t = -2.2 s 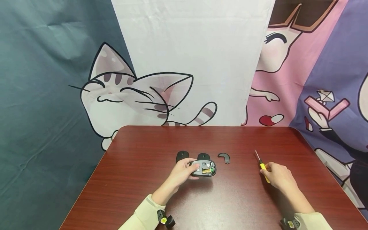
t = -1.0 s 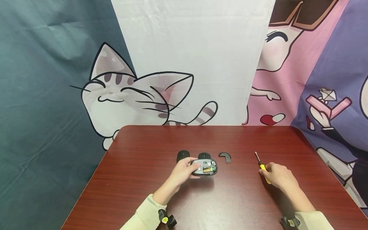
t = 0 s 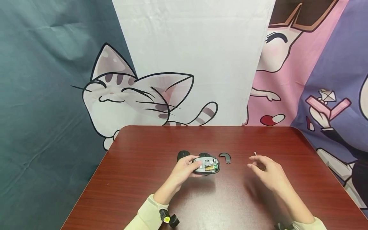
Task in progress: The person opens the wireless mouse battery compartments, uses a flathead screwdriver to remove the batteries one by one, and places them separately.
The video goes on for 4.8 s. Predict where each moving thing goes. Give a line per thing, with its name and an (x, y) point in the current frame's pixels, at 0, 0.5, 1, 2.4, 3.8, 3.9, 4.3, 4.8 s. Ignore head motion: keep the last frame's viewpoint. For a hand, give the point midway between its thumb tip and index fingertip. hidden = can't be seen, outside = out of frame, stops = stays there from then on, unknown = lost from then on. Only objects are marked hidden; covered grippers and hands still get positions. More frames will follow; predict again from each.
gold and green battery: (211, 168) (211, 168) (211, 168) (211, 168) (218, 171) (218, 171) (218, 171) (223, 166)
right hand: (250, 163) (242, 165) (236, 167) (224, 171) (223, 173) (223, 173) (223, 173) (230, 168)

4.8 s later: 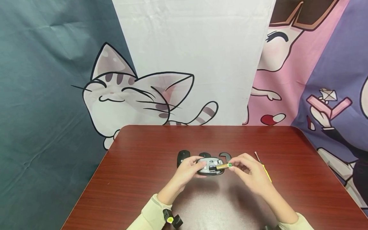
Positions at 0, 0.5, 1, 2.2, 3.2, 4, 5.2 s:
gold and green battery: (224, 166) (230, 161) (235, 157) (241, 153) (239, 154) stops
right hand: (230, 168) (236, 162) (241, 159) (247, 154) (245, 155) stops

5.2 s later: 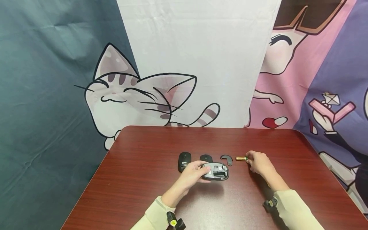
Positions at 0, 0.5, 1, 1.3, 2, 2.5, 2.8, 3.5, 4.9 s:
black wireless mouse: (215, 171) (219, 172) (224, 171) (228, 171) (237, 171) (240, 170) (241, 171) (245, 173) (241, 174)
left hand: (211, 168) (215, 168) (220, 168) (224, 168) (233, 167) (234, 166) (236, 167) (237, 168) (214, 161)
right hand: (248, 161) (248, 161) (249, 162) (250, 163) (250, 166) (248, 167) (249, 168) (252, 170) (241, 163)

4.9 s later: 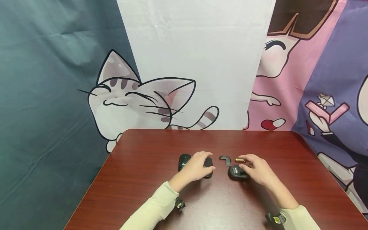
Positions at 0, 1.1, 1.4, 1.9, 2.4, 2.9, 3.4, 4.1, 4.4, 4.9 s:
black wireless mouse: (208, 167) (208, 167) (204, 167) (205, 167) (205, 165) (208, 158) (209, 159) (211, 170) (212, 173) (212, 175)
left hand: (214, 161) (201, 168) (201, 168) (202, 168) (202, 164) (206, 159) (208, 159) (211, 167) (211, 170) (212, 175)
right hand: (240, 163) (211, 166) (208, 168) (208, 170) (208, 166) (212, 158) (215, 158) (217, 164) (217, 167) (217, 170)

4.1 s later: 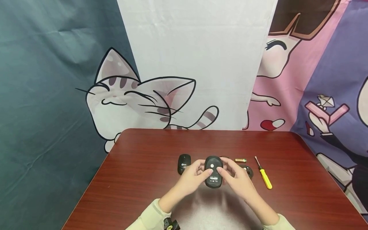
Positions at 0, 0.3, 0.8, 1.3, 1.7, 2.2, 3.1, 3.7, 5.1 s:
black wireless mouse: (213, 172) (213, 175) (214, 178) (214, 180) (214, 181) stops
left hand: (211, 168) (211, 171) (212, 175) (212, 177) (212, 175) (211, 171) (208, 171) (212, 174) (210, 175)
right hand: (218, 165) (217, 168) (217, 171) (217, 172) (216, 173) (216, 174) (215, 173) (216, 173) (215, 168)

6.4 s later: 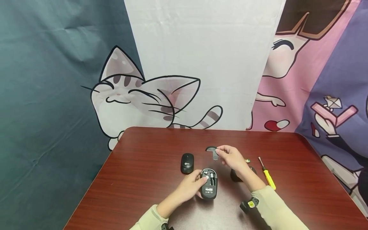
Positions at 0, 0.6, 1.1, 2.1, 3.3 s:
black curved battery cover: (212, 151) (212, 152) (210, 156) (206, 156) (207, 156)
right hand: (216, 152) (215, 153) (213, 156) (209, 157) (212, 153)

